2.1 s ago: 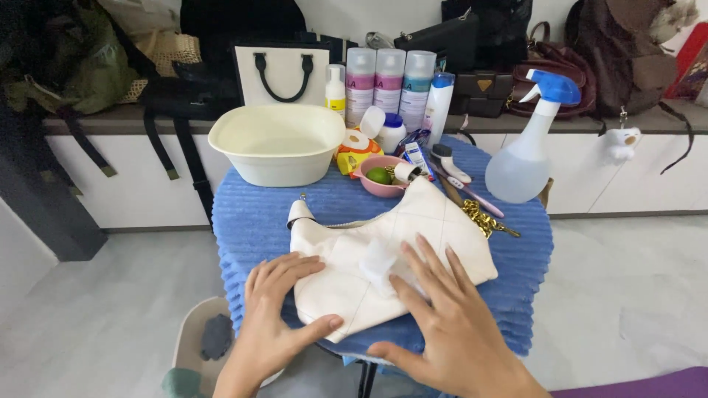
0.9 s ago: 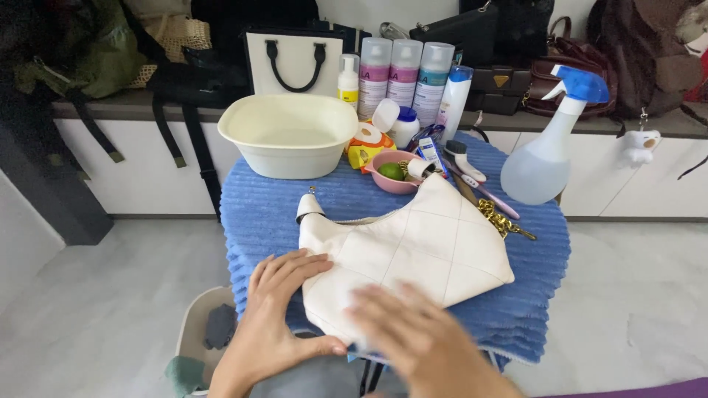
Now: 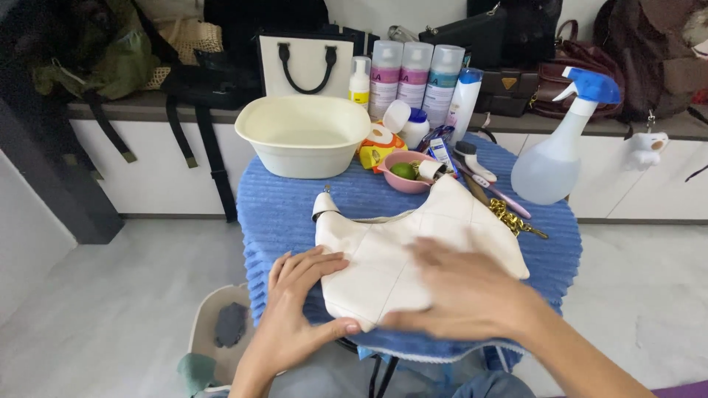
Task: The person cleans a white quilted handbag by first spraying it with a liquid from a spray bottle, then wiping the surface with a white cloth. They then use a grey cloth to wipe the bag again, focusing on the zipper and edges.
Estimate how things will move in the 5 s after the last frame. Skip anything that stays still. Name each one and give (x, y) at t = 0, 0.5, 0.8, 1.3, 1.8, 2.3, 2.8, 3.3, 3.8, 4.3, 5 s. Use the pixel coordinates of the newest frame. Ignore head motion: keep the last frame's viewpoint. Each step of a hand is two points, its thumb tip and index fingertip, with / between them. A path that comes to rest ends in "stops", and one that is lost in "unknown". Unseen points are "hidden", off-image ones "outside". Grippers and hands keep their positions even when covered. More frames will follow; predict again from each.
white quilted handbag: (412, 252) (406, 253) (420, 246) (422, 244) (409, 259) (413, 259) (400, 237) (385, 244) (382, 249) (380, 245) (370, 252)
white wipe cloth: (385, 268) (421, 242) (327, 256) (338, 267) (444, 237) (469, 233) (438, 236) (430, 265) (427, 207) (411, 277) (377, 257)
left hand: (362, 328)/(350, 267) (358, 325)/(334, 283) (352, 318)/(330, 276) (352, 317)/(334, 280) (353, 312)/(333, 280) (353, 315)/(332, 283) (323, 267)/(344, 251) (390, 304)/(402, 270) (418, 304)/(415, 302) (408, 302)/(411, 300) (408, 307)/(412, 303)
right hand: (381, 326)/(404, 250) (380, 292)/(406, 230) (306, 274)/(311, 232) (315, 287)/(316, 239) (410, 252)/(428, 219) (434, 246)/(456, 218) (459, 245)/(432, 228) (441, 292)/(412, 263) (446, 227)/(423, 211) (430, 304)/(394, 283) (381, 261)/(355, 243)

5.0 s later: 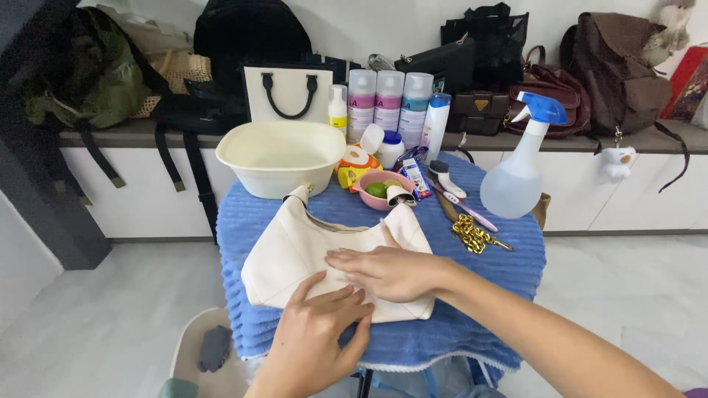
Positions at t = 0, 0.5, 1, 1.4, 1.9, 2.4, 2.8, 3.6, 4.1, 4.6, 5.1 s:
white quilted handbag: (332, 265) (344, 263) (348, 259) (342, 261) (340, 262) (350, 248) (351, 225) (346, 235) (347, 235) (346, 246) (340, 251)
white wipe cloth: (345, 271) (419, 208) (431, 229) (436, 244) (433, 249) (446, 278) (434, 267) (412, 312) (422, 320) (422, 319) (440, 317)
left hand: (367, 316)/(372, 312) (368, 318)/(374, 309) (416, 220)/(393, 219) (412, 228)/(393, 213) (398, 191)/(390, 181) (392, 166)/(387, 153) (374, 132)/(363, 125) (365, 138)/(350, 134) (361, 144)/(345, 151) (373, 163)/(359, 167) (360, 168)/(345, 175)
right hand: (346, 274)/(325, 258) (423, 221)/(413, 205) (436, 225)/(423, 204) (448, 237)/(441, 216) (438, 238)/(432, 222) (452, 270)/(455, 273) (443, 270)/(439, 267) (412, 305)/(407, 295) (418, 294)/(416, 276) (421, 282)/(430, 289) (431, 278)/(452, 285)

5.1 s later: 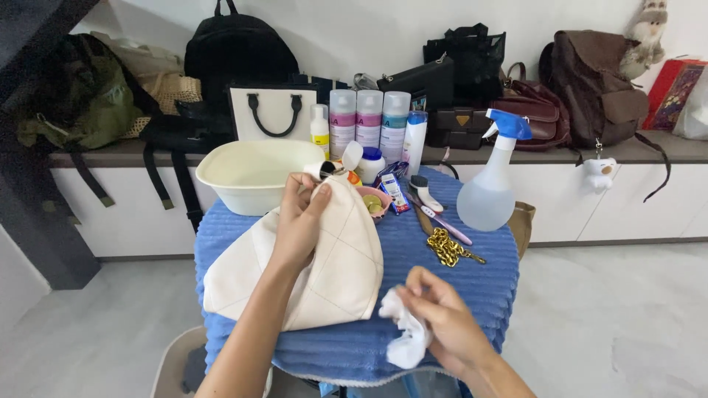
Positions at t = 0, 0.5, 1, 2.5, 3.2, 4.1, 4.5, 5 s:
white quilted handbag: (306, 265) (291, 271) (292, 268) (297, 270) (301, 262) (316, 264) (320, 270) (293, 275)
white wipe cloth: (405, 329) (330, 168) (359, 187) (390, 207) (388, 185) (307, 211) (297, 197) (284, 178)
left hand: (325, 185)/(311, 192) (353, 215)/(334, 202) (361, 219)/(336, 211) (367, 166)/(372, 162) (386, 194)/(388, 188) (319, 173)/(319, 168) (297, 222)/(297, 216) (298, 179)/(307, 162)
right hand: (396, 291)/(416, 297) (341, 196)/(315, 170) (355, 166)/(351, 187) (383, 151)/(354, 162) (383, 170)/(357, 180) (383, 176)/(359, 184) (360, 193)/(363, 195) (331, 202)/(337, 178)

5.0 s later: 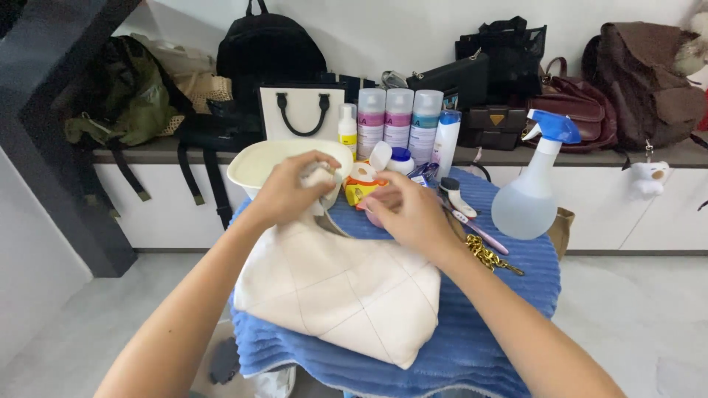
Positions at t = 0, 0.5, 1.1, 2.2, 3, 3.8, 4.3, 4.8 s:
white quilted handbag: (337, 290) (342, 285) (346, 292) (345, 293) (353, 297) (287, 256) stops
white wipe cloth: (319, 180) (295, 163) (314, 183) (324, 197) (326, 196) (127, 329) (215, 382) hidden
left hand: (332, 182)/(342, 164) (297, 155)/(309, 148) (333, 214)/(339, 206) (356, 203)/(354, 184) (329, 209)/(340, 202) (135, 314)/(144, 311) (207, 345)/(224, 348) (155, 396)/(159, 392)
right hand: (366, 206)/(373, 181) (320, 161)/(318, 167) (336, 166)/(335, 176) (342, 180)/(338, 175) (348, 180)/(346, 185) (276, 343)/(272, 333) outside (224, 352)/(233, 337)

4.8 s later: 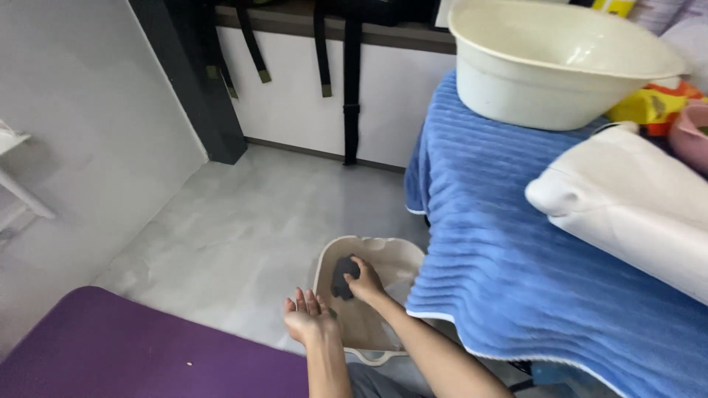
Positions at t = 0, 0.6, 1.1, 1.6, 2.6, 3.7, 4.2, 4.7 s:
grey cloth: (345, 277) (337, 264) (343, 272) (375, 272) (357, 286) (367, 288) (354, 290) (390, 277)
left hand: (288, 310)/(288, 303) (291, 298)/(286, 291) (318, 261)/(321, 255) (362, 272)/(350, 261) (351, 282)/(358, 260) (356, 295)/(360, 268) (347, 284)/(346, 285) (371, 293)/(377, 264)
right hand: (345, 273)/(352, 257) (340, 248)/(344, 247) (348, 244)/(348, 242) (383, 241)/(387, 234) (351, 281)/(346, 264) (367, 293)/(374, 303) (369, 298)/(363, 287) (389, 286)/(393, 298)

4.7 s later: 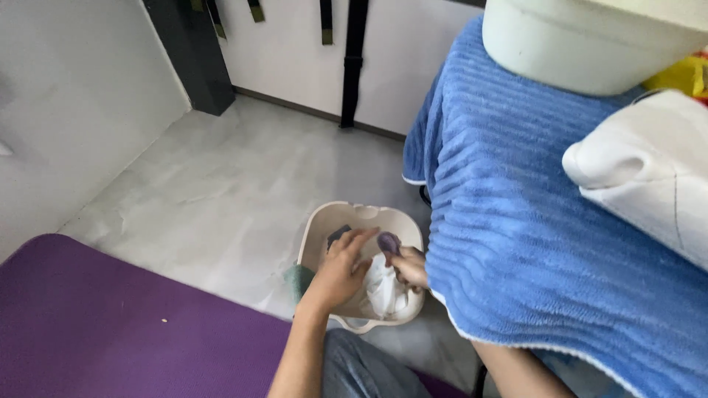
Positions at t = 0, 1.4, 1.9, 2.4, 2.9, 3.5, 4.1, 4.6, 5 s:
grey cloth: (388, 245) (360, 255) (353, 266) (360, 265) (376, 278) (358, 265) (318, 269) (269, 180) outside
left hand: (370, 261)/(378, 231) (355, 254)/(340, 269) (342, 265)/(345, 275) (356, 277)/(355, 270) (343, 267)/(345, 268) (351, 249)/(344, 254) (326, 244)/(319, 229) (259, 144)/(260, 133) unknown
right hand: (387, 255)/(389, 267) (362, 263)/(374, 262) (366, 267)/(369, 270) (381, 267)/(384, 270) (396, 275)/(398, 295) (353, 274)/(357, 253) (325, 234)/(336, 241) (360, 136)/(350, 118) unknown

